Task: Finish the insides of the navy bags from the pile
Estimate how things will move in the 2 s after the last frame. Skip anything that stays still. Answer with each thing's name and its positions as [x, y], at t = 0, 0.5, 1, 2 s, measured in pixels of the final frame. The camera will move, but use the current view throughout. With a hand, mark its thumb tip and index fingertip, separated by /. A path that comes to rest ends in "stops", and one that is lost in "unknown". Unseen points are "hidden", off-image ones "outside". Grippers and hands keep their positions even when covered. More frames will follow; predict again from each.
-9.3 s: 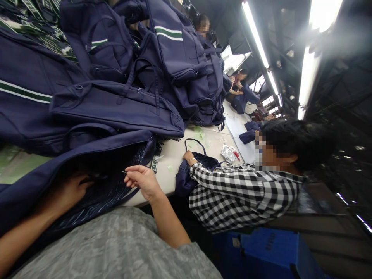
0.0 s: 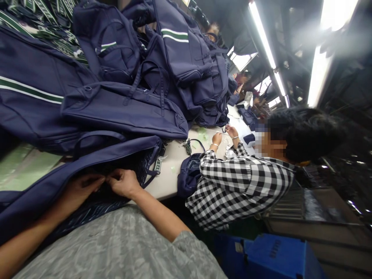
right hand: [106, 179]/[104, 178] [105, 185]/[105, 183] [104, 188]/[103, 186] [105, 182]/[103, 184]

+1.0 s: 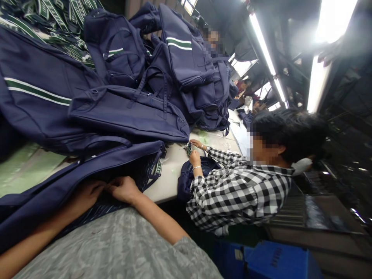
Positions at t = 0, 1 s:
left hand: [105, 186]/[107, 188] [104, 179]/[106, 180]

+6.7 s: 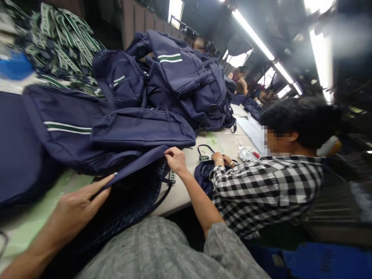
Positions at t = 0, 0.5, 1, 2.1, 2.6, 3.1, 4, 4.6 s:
navy bag with patterned lining: [116, 198] [112, 195] [120, 190] [115, 192] stops
folded green and white lettered strap: [173, 176] [173, 176] [173, 176] [173, 176] [173, 176] [173, 176] [187, 179] [160, 199]
folded green and white lettered strap: hidden hidden hidden [101, 163] [78, 192] [92, 189] [71, 198] [71, 198]
right hand: [167, 155]/[163, 156] [136, 188]/[134, 186] unknown

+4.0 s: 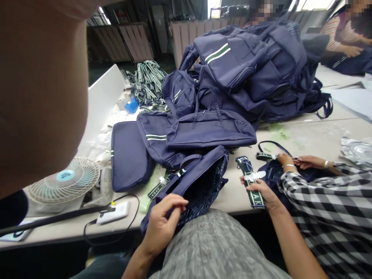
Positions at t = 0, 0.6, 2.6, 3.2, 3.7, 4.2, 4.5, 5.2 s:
folded green and white lettered strap: [251, 183] [223, 200] hidden hidden hidden [192, 201] [195, 193] [197, 194]
thin plastic tag fastener: hidden hidden hidden hidden hidden [257, 146] [213, 167] [212, 170]
left hand: [181, 205]/[188, 204] [220, 185]/[208, 165] unknown
right hand: [248, 187]/[240, 178] [222, 212]/[213, 206] [256, 142]/[255, 136] [252, 144]/[248, 143] [250, 146]/[248, 146] [260, 146]/[259, 142] [225, 187]/[221, 184] [210, 186]/[209, 181]

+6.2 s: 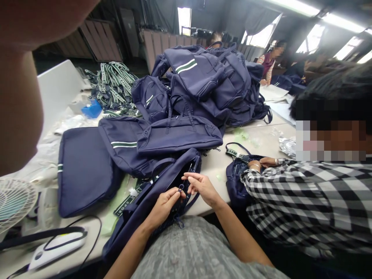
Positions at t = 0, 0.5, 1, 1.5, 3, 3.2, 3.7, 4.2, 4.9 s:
navy bag with patterned lining: [154, 198] [154, 198] [154, 198] [154, 198] [154, 198] [154, 198] [163, 196] stops
folded green and white lettered strap: [179, 198] [175, 196] [175, 196] [172, 199] [166, 204] [169, 200] [171, 200] [165, 205] [163, 206]
thin plastic tag fastener: [187, 175] [180, 184] [179, 182] hidden [175, 199] [180, 190] hidden hidden hidden
left hand: [181, 192]/[185, 198] [177, 187]/[181, 193] [178, 189]/[179, 198] [176, 189]/[176, 198] [169, 186]/[172, 187] [172, 187]/[175, 186] [175, 181]/[178, 186] [170, 179]/[171, 183] [172, 185]/[173, 189]
right hand: [187, 179]/[183, 176] [183, 184]/[179, 185] [181, 185]/[174, 176] [176, 191]/[172, 190] [182, 202]/[182, 203] [182, 189]/[183, 190] [188, 183]/[186, 185] [181, 191]/[178, 191] [177, 186]/[177, 186]

